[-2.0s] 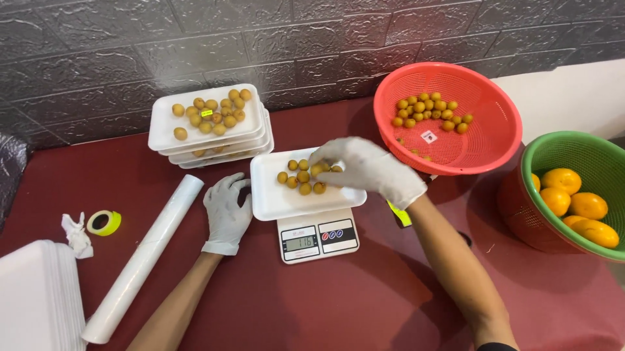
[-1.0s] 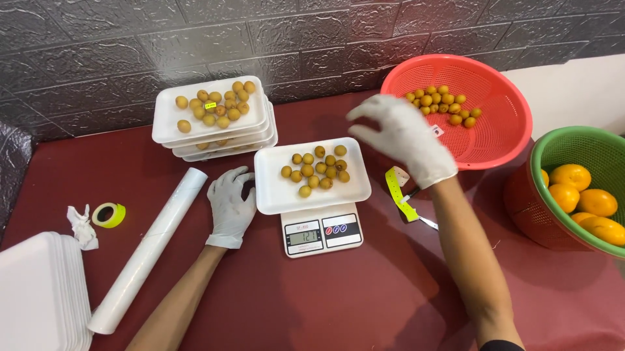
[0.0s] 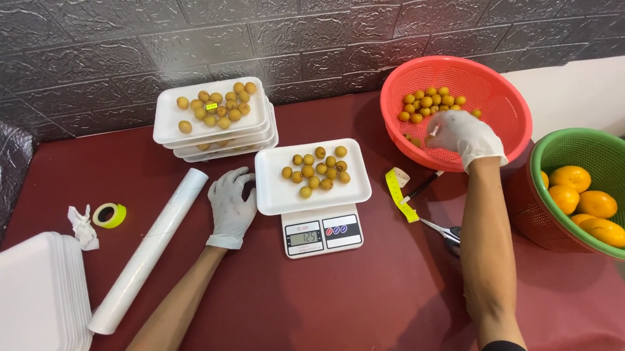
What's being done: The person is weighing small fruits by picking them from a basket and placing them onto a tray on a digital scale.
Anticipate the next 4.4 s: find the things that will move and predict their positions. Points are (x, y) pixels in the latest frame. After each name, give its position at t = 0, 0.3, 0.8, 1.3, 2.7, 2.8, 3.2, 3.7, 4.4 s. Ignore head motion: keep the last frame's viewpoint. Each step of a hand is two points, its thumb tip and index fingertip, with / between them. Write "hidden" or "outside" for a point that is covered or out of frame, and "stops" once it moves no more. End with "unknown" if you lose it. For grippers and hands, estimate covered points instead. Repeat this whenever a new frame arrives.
small round yellow-brown fruit: (433, 132) (368, 140) (290, 181) (292, 189) stops
small round yellow-brown fruit: hidden hidden hidden hidden (449, 127) (447, 126) (387, 117) (285, 179) (282, 183)
right hand: (425, 146)/(427, 135) (371, 149)/(367, 134) (302, 197)/(297, 188) (311, 164)/(309, 156) (445, 137)/(444, 123) (442, 135)/(444, 120) (386, 125)/(382, 112) (286, 189)/(283, 176) (282, 189)/(280, 185)

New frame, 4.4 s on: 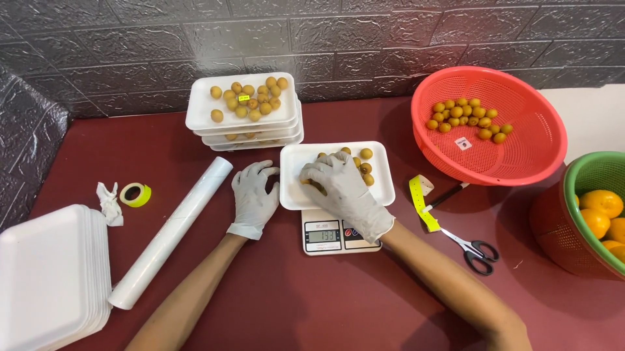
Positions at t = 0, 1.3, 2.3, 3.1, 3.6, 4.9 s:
left hand: (278, 182)/(278, 173) (277, 182)/(278, 172) (279, 182)/(275, 172) (278, 182)/(278, 173) (277, 184)/(278, 174) (270, 168)/(274, 163)
right hand: (306, 185)/(304, 181) (444, 128)/(442, 117) (444, 157)/(444, 147) (323, 164)/(321, 150) (336, 150)/(329, 140) (372, 138)/(369, 128)

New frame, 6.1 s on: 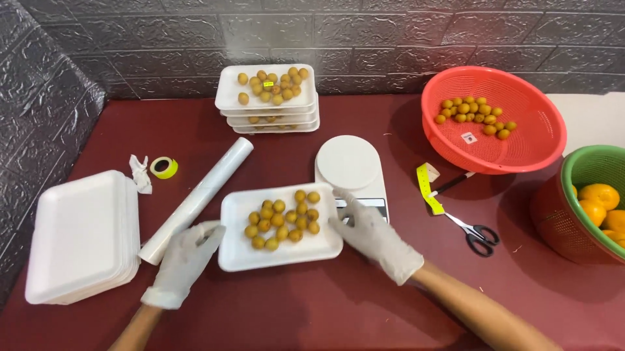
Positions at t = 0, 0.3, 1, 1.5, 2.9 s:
white foam tray: (280, 226) (269, 253) (259, 261) (258, 262) (271, 256)
white digital kitchen scale: (351, 181) (351, 181) (351, 181) (353, 159) (369, 105)
small round yellow-brown fruit: (258, 242) (246, 277) (236, 288) (236, 286) (250, 281)
small round yellow-brown fruit: (251, 231) (241, 259) (231, 271) (230, 272) (243, 268)
small round yellow-brown fruit: (267, 213) (255, 241) (243, 250) (243, 251) (256, 246)
small round yellow-brown fruit: (291, 216) (281, 246) (269, 253) (268, 254) (281, 248)
left hand: (222, 229)/(212, 246) (212, 255)/(216, 263) (200, 265)/(203, 260) (200, 266)/(206, 258) (211, 262)/(214, 256)
right hand: (333, 219)/(330, 192) (324, 254)/(322, 221) (359, 230)/(358, 208) (358, 205)/(362, 191) (330, 125)/(356, 118)

